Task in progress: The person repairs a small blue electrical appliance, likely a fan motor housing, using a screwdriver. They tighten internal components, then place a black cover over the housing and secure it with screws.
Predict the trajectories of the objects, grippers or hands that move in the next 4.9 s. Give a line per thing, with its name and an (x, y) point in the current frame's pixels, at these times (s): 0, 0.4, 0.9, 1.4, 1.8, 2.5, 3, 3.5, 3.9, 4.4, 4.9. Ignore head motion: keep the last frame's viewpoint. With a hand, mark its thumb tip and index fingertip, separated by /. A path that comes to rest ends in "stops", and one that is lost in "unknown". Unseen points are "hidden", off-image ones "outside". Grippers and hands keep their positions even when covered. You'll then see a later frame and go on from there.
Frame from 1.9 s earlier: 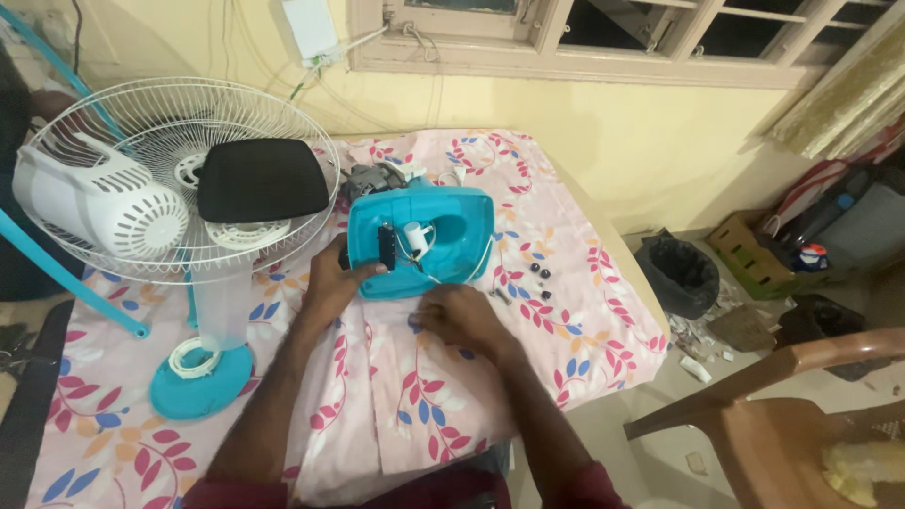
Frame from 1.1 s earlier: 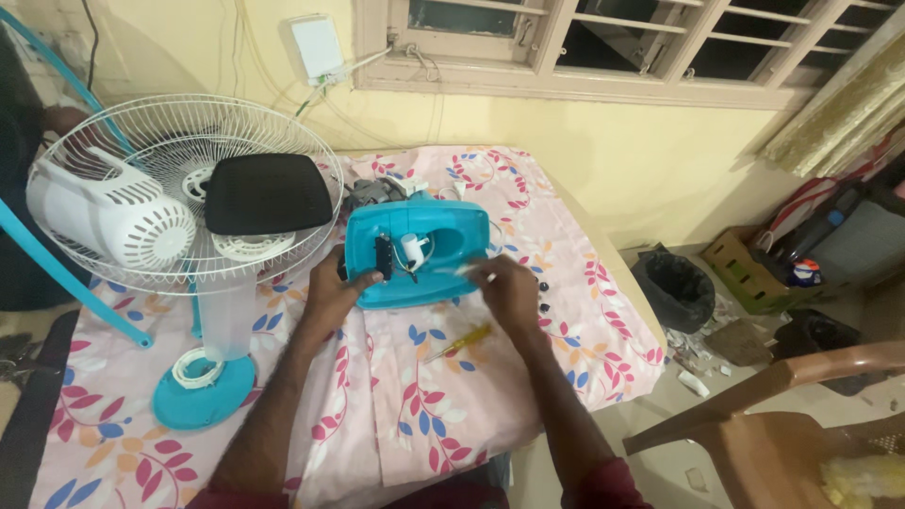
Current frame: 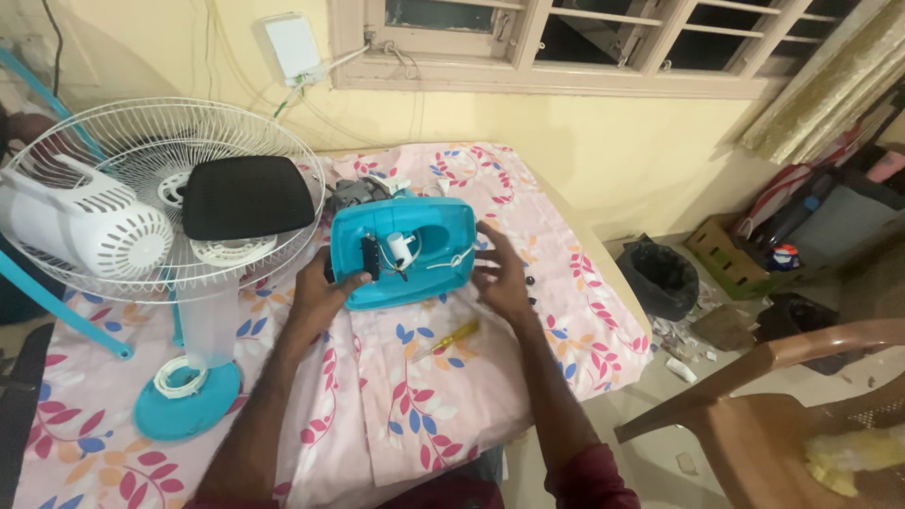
left hand: (368, 276)/(353, 255) (369, 277)/(355, 254) (370, 278)/(354, 256) (367, 275)/(351, 253) (365, 276)/(348, 251) (367, 275)/(348, 252) (366, 275)/(348, 252) (365, 276)/(348, 252) (367, 277)/(347, 255) (365, 276)/(346, 252) (360, 263)/(318, 230)
right hand: (472, 273)/(481, 227) (511, 271)/(504, 251) (485, 302)/(482, 298) (555, 258)/(556, 248) (528, 303)/(530, 296) (527, 286)/(526, 280) (523, 292)/(520, 290) (547, 263)/(545, 256) (534, 261)/(535, 249) (384, 263)/(379, 253) (362, 302)/(383, 254)

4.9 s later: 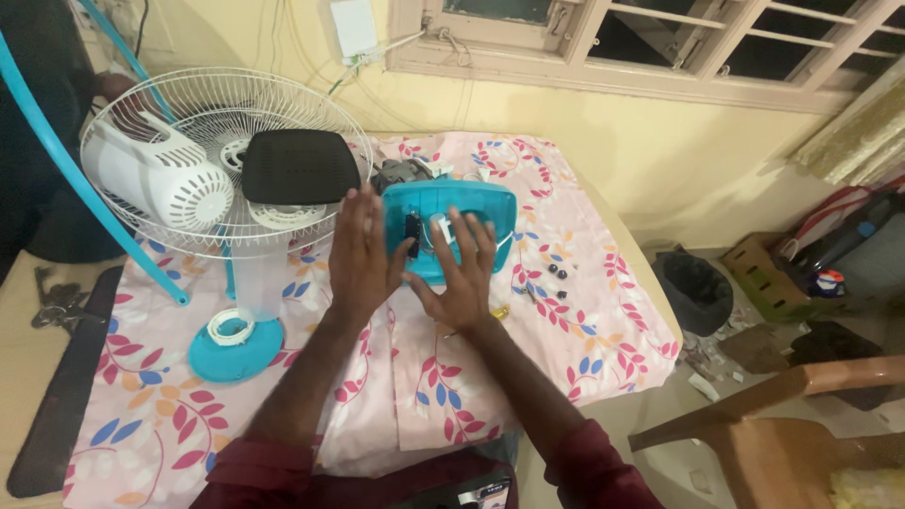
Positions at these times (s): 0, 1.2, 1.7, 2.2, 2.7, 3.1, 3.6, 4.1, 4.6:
left hand: (409, 239)/(377, 203) (410, 256)/(398, 238) (409, 254)/(397, 241) (410, 255)/(397, 243) (407, 253)/(398, 242) (401, 247)/(400, 243) stops
right hand: (409, 276)/(435, 231) (436, 254)/(435, 234) (424, 256)/(431, 234) (431, 245)/(437, 235) (426, 251)/(434, 232) (436, 248)/(435, 244) (434, 261)/(433, 255) (474, 238)/(491, 218) (438, 263)/(429, 253)

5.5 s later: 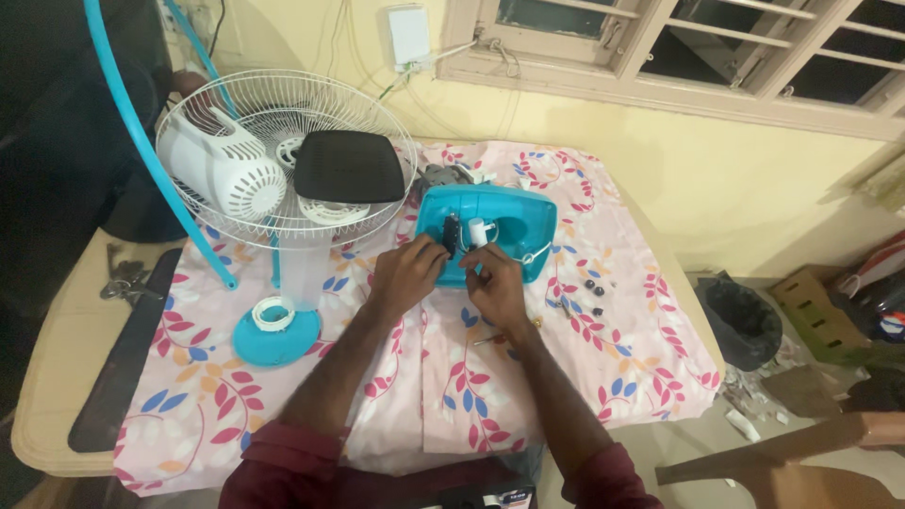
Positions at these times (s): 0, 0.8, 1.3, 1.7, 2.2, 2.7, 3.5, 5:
black base cover: (349, 167) (349, 167) (349, 167) (349, 167) (349, 167) (349, 167) (349, 167) (376, 171)
left hand: (442, 260)/(444, 255) (449, 254)/(444, 246) (452, 260)/(450, 219) (449, 256)/(425, 208) (423, 245)/(412, 234) (422, 248)/(407, 237) (425, 236)/(411, 219) (389, 219)/(394, 208)
right hand: (473, 273)/(463, 263) (488, 266)/(478, 252) (483, 241)/(490, 214) (478, 246)/(488, 217) (473, 238)/(496, 217) (494, 254)/(501, 252) (470, 269)/(479, 252) (470, 266)/(473, 258)

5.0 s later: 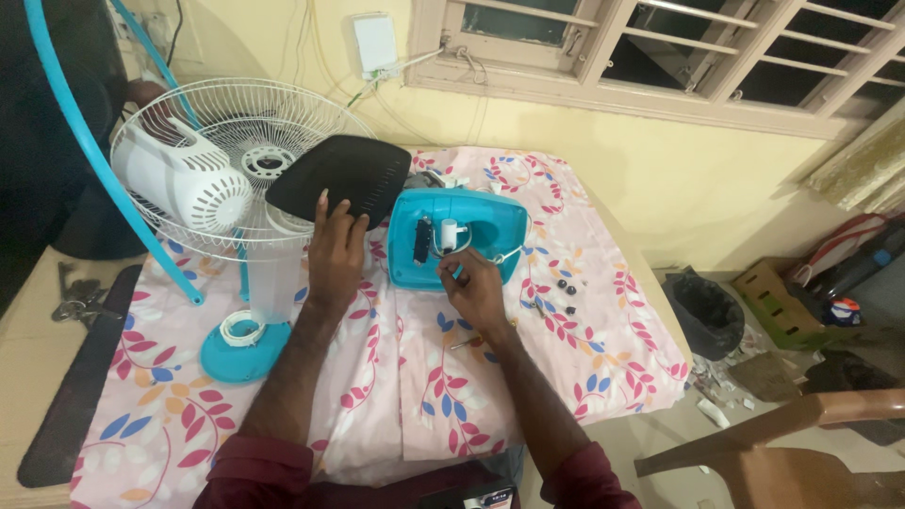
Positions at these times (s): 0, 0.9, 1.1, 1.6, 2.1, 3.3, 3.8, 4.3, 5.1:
blue fan base housing: (457, 238) (457, 238) (457, 238) (457, 238) (457, 238) (457, 238) (457, 238) (452, 189) (445, 183)
black base cover: (341, 181) (415, 180) (418, 190) (437, 215) (448, 266) (459, 243) (459, 242) (458, 239) (448, 236)
left hand: (357, 229)/(361, 218) (354, 224)/(349, 227) (350, 229)/(337, 232) (365, 230)/(345, 207) (397, 228)/(388, 211) (400, 232)/(391, 208) (399, 235)/(389, 215) (402, 237)/(391, 204) (400, 239)/(373, 200)
right hand: (441, 272)/(443, 265) (446, 273)/(443, 265) (458, 260)/(461, 254) (523, 245)/(547, 220) (515, 238)/(512, 238) (529, 232)/(529, 236) (526, 232)/(526, 237) (527, 235)/(525, 243) (514, 226)/(517, 229)

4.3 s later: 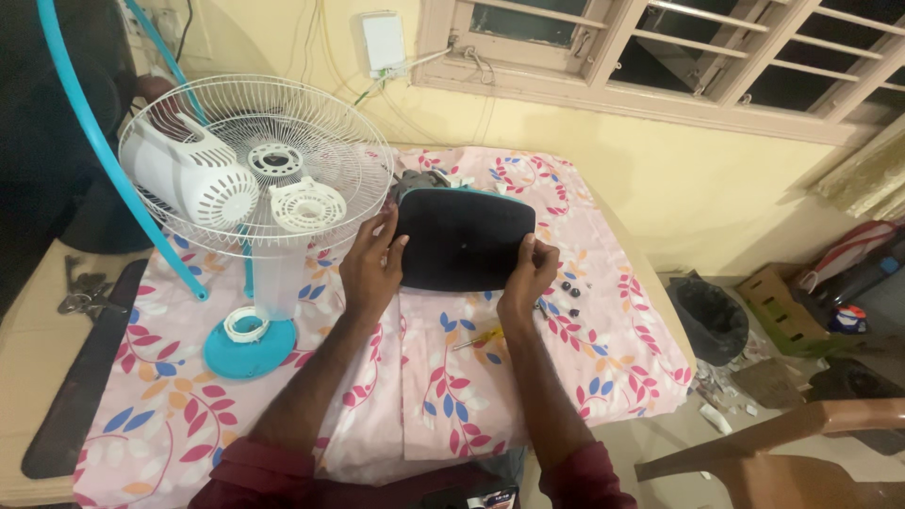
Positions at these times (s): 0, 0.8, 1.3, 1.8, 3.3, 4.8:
blue fan base housing: (461, 195) (454, 188) (461, 190) (462, 192) (450, 186) (445, 184)
black base cover: (462, 240) (452, 237) (460, 238) (459, 239) (447, 235) (445, 233)
left hand: (406, 237)/(395, 204) (404, 239)/(377, 199) (415, 252)/(384, 201) (415, 246)/(394, 212) (416, 258)/(383, 210) (416, 257)/(386, 220)
right hand: (531, 237)/(529, 245) (519, 228)/(521, 231) (528, 232)/(529, 237) (530, 231)/(530, 221) (494, 250)/(529, 211) (496, 257)/(489, 243)

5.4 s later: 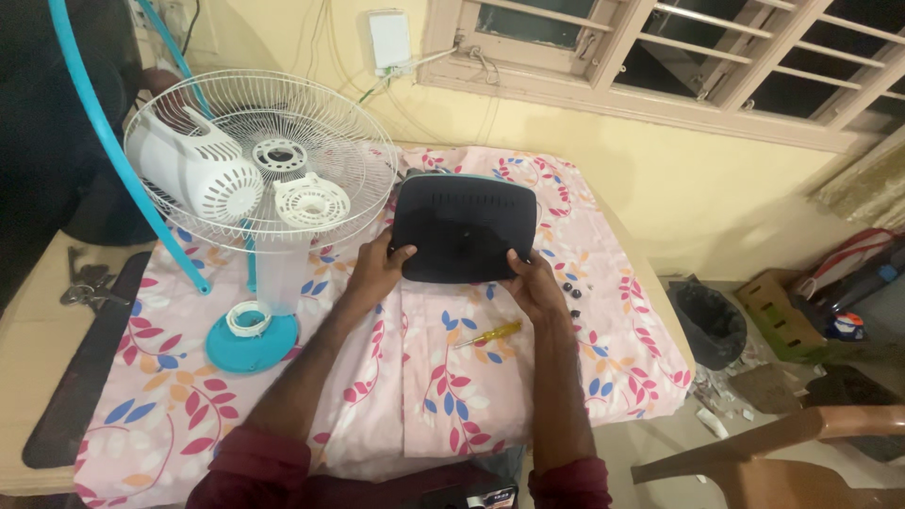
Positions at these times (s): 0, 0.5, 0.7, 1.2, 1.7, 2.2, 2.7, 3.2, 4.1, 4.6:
blue fan base housing: (467, 178) (462, 192) (460, 194) (453, 193) (456, 194) (456, 194) (456, 193) (464, 198) (489, 202) (492, 202)
black base cover: (462, 228) (456, 238) (450, 240) (448, 239) (448, 241) (448, 241) (451, 241) (455, 243) (467, 245) (466, 246)
small black rubber foot with screw: (575, 314) (575, 314) (575, 314) (575, 314) (575, 314) (575, 314) (569, 306) (446, 239) (422, 212) (417, 203)
left hand: (414, 247)/(406, 230) (414, 249)/(400, 224) (410, 248)/(396, 225) (407, 248)/(396, 227) (408, 249)/(397, 226) (408, 249)/(398, 227) (410, 248)/(397, 227) (412, 246)/(397, 213) (415, 248)/(399, 220) (414, 248)/(404, 221)
right hand: (511, 250)/(502, 239) (485, 249)/(540, 236) (452, 258)/(491, 218) (456, 268)/(485, 225) (537, 277)/(537, 267) (576, 294)/(576, 280) (571, 308)/(569, 301) (447, 244)/(446, 231) (420, 215)/(421, 203) (415, 207)/(419, 184)

